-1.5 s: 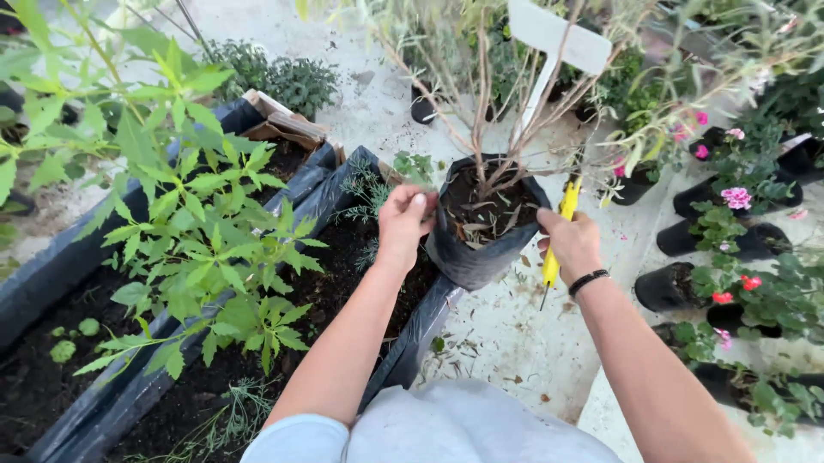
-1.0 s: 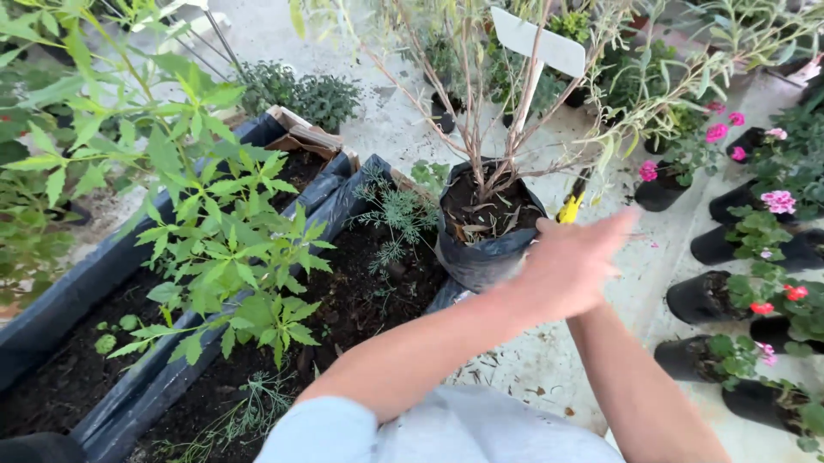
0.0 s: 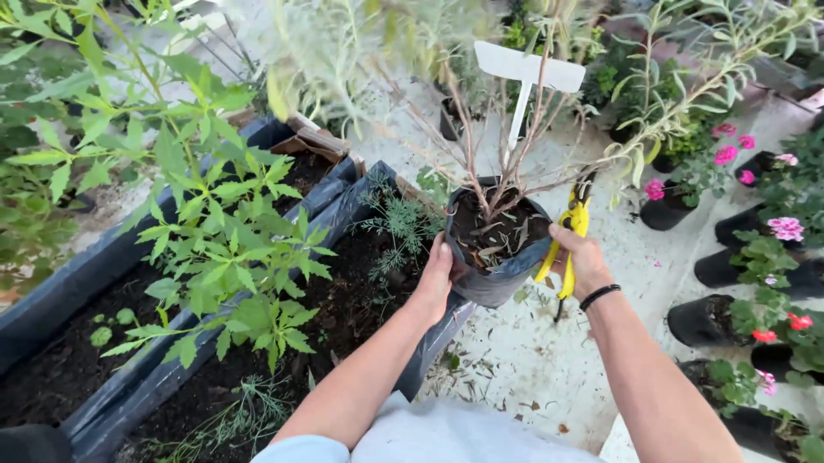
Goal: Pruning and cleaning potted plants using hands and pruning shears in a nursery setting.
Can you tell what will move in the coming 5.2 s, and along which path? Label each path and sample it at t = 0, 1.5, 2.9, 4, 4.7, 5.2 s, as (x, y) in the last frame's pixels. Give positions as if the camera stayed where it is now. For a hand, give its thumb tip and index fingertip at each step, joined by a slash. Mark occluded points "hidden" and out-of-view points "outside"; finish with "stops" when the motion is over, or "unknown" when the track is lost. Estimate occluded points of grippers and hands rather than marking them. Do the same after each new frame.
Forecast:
yellow pruning shears: (570, 234) (566, 285) (509, 265) (607, 335) (816, 327) (523, 345)
left hand: (447, 239)/(443, 226) (461, 150)/(486, 135) (433, 187)/(435, 183) (510, 305)/(526, 286) (651, 429)/(655, 336) (458, 311)/(453, 293)
right hand: (552, 229)/(550, 230) (543, 301)/(538, 305) (489, 279)/(499, 296) (582, 341)/(567, 329) (749, 308)/(728, 291) (505, 364)/(508, 333)

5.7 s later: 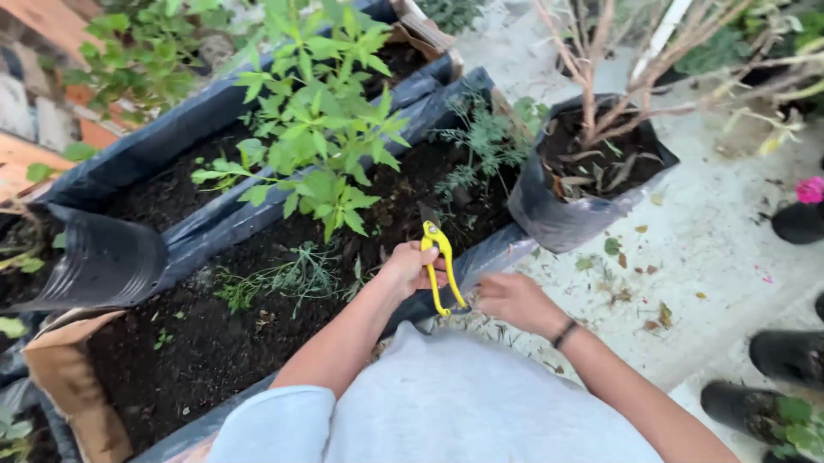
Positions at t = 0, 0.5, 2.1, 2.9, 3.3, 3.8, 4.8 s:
grey-green shrub in black grow bag with white label: (595, 157) (595, 157) (643, 194) outside outside outside outside
yellow pruning shears: (438, 260) (415, 264) (530, 279) hidden hidden hidden hidden
left hand: (438, 251)/(436, 250) (412, 254)/(407, 257) (611, 176)/(596, 182) outside outside outside outside
right hand: (478, 305)/(477, 284) (567, 316)/(561, 311) (729, 225)/(713, 239) outside outside outside outside

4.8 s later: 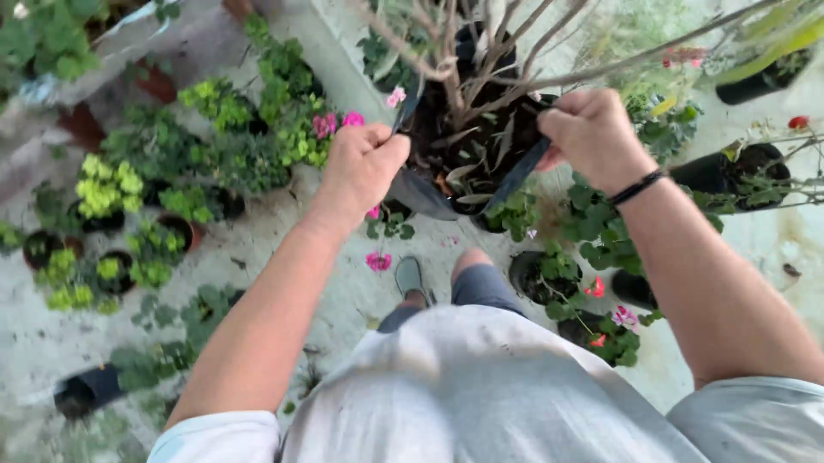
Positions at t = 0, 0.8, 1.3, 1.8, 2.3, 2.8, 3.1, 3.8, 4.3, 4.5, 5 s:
grey-green shrub in black grow bag with white label: (470, 135) (484, 17) outside outside outside (542, 31) (537, 7) hidden hidden hidden hidden
left hand: (402, 150)/(380, 168) (445, 42)/(437, 56) outside outside outside/(529, 1) (510, 18)/(513, 19) (505, 14)/(510, 15) (348, 73)/(354, 67) (329, 208)/(337, 201) (321, 259)/(327, 249) (333, 351)/(336, 338)
right hand: (541, 127)/(537, 142) (524, 45)/(525, 50) (573, 5)/(574, 8) outside (604, 31)/(598, 25) (566, 65)/(575, 61) (571, 31)/(574, 36) (490, 74)/(484, 74) (429, 148)/(425, 151) (410, 164)/(406, 168) (396, 227)/(398, 235)

